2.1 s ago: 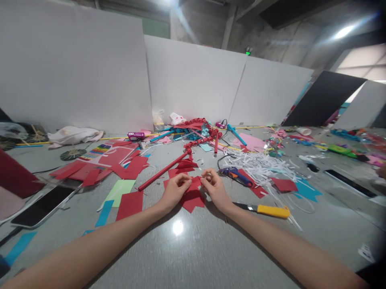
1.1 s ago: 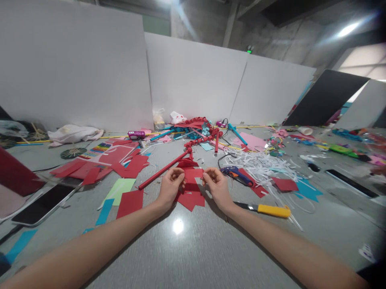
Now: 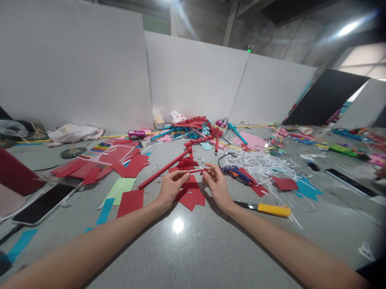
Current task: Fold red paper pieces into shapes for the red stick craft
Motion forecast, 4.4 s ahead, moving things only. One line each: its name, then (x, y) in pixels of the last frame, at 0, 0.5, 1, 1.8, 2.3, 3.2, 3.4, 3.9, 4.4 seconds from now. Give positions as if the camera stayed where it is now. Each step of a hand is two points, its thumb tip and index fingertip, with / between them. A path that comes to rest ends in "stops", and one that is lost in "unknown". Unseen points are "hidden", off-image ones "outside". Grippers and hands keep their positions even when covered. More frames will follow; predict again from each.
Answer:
red paper piece: (195, 171) (194, 171) (195, 172) (195, 176) (194, 182) stops
left hand: (190, 174)/(190, 174) (189, 173)/(187, 171) (188, 174)/(188, 177) (191, 177)/(190, 174) (194, 179)/(191, 178) (195, 179)/(193, 182) (195, 180)/(195, 184) (193, 177)/(191, 182) (191, 175)/(190, 180)
right hand: (205, 172)/(205, 166) (205, 172)/(202, 174) (206, 171)/(203, 172) (202, 175)/(199, 170) (197, 178)/(196, 181) (196, 180)/(195, 187) (196, 180)/(195, 189) (197, 178)/(197, 189) (199, 175)/(199, 188)

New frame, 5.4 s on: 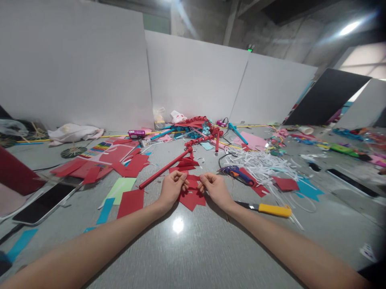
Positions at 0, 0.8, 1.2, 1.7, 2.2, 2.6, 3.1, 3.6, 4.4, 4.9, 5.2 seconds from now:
red paper piece: (193, 181) (192, 180) (192, 180) (191, 179) (192, 178) (194, 179) (196, 181) (196, 179) (201, 179) (199, 179) (193, 172)
left hand: (188, 173)/(186, 179) (190, 174)/(186, 181) (187, 172)/(185, 179) (186, 171)/(185, 178) (190, 176)/(188, 174) (193, 178)/(192, 178) (196, 180)/(194, 185) (194, 179)/(191, 185) (196, 181)/(192, 187) (197, 181)/(192, 187) (190, 175)/(187, 180)
right hand: (200, 174)/(199, 184) (198, 177)/(197, 184) (199, 175)/(197, 184) (199, 176)/(195, 176) (199, 177)/(196, 173) (199, 177)/(197, 175) (200, 177)/(199, 177) (203, 174)/(203, 170) (199, 179)/(197, 183) (205, 172)/(202, 183) (208, 172)/(201, 179)

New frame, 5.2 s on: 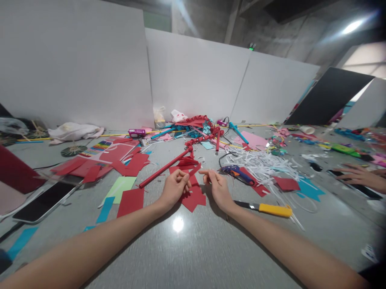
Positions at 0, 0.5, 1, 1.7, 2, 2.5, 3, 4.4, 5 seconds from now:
red paper piece: (194, 171) (181, 164) (178, 161) (177, 160) (175, 160) (175, 161) (178, 162) hidden hidden
red paper piece: (193, 197) (189, 191) (188, 189) (190, 187) (190, 183) (189, 182) (192, 182) (195, 179) (195, 179)
left hand: (190, 174)/(188, 180) (179, 171)/(178, 170) (178, 169)/(176, 167) (176, 167)/(174, 166) (175, 167)/(173, 167) (175, 167)/(174, 168) (178, 168)/(180, 168) (190, 174)/(191, 173) (190, 174)/(190, 176)
right hand: (209, 171)/(201, 178) (186, 202)/(193, 192) (190, 195)/(194, 193) (195, 186)/(193, 185) (198, 183)/(195, 185) (199, 181)/(197, 182) (202, 177)/(199, 178) (204, 174)/(203, 175) (198, 181)/(198, 172)

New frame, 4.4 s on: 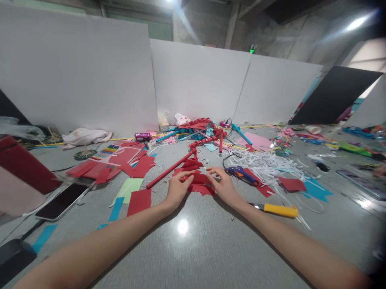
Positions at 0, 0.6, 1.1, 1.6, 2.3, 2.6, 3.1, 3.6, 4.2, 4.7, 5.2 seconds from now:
left hand: (195, 176)/(195, 174) (195, 175)/(195, 177) (195, 175)/(194, 174) (202, 182)/(200, 175) (203, 184)/(202, 179) (201, 182)/(200, 177) (202, 181)/(200, 178) (202, 181)/(200, 179) (201, 181)/(200, 180) (201, 180)/(199, 183) (204, 183)/(203, 185)
right hand: (208, 175)/(208, 176) (203, 182)/(202, 174) (202, 184)/(201, 175) (203, 182)/(201, 178) (205, 180)/(204, 177) stops

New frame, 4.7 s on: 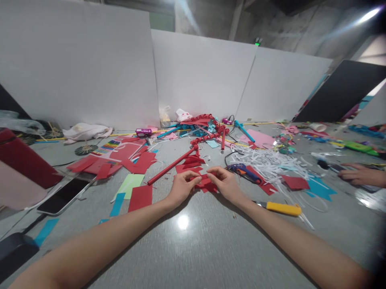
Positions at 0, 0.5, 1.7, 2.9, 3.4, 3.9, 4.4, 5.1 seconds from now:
red paper piece: (204, 180) (205, 182) (205, 181) (205, 183) (208, 179) (212, 178) (208, 177) (207, 182)
left hand: (203, 177)/(201, 179) (206, 180)/(205, 181) (204, 179)/(204, 183) (205, 181)/(205, 187) (205, 180)/(204, 186) (205, 182)/(204, 191) (206, 180)/(204, 191) (208, 183)/(206, 191)
right hand: (209, 175)/(207, 174) (208, 176)/(206, 175) (208, 176)/(206, 175) (208, 178)/(206, 178) (207, 176)/(207, 182) (204, 182)/(204, 188) (213, 168)/(215, 181) (210, 175)/(212, 186)

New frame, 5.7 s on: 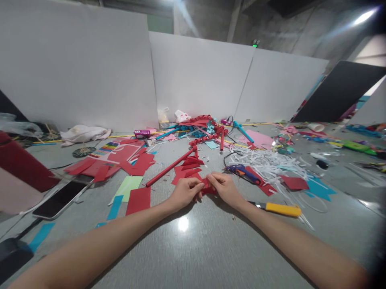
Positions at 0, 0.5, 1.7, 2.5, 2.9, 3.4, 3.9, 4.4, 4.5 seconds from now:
left hand: (206, 184)/(204, 192) (205, 183)/(202, 192) (205, 182)/(203, 190) (202, 177)/(201, 185) stops
right hand: (209, 176)/(213, 188) (216, 169)/(216, 181) (213, 173)/(211, 176) (210, 174)/(205, 172) (208, 177)/(204, 177) (208, 176)/(207, 183) (207, 177)/(204, 180) (206, 177)/(206, 182) (206, 177)/(206, 183)

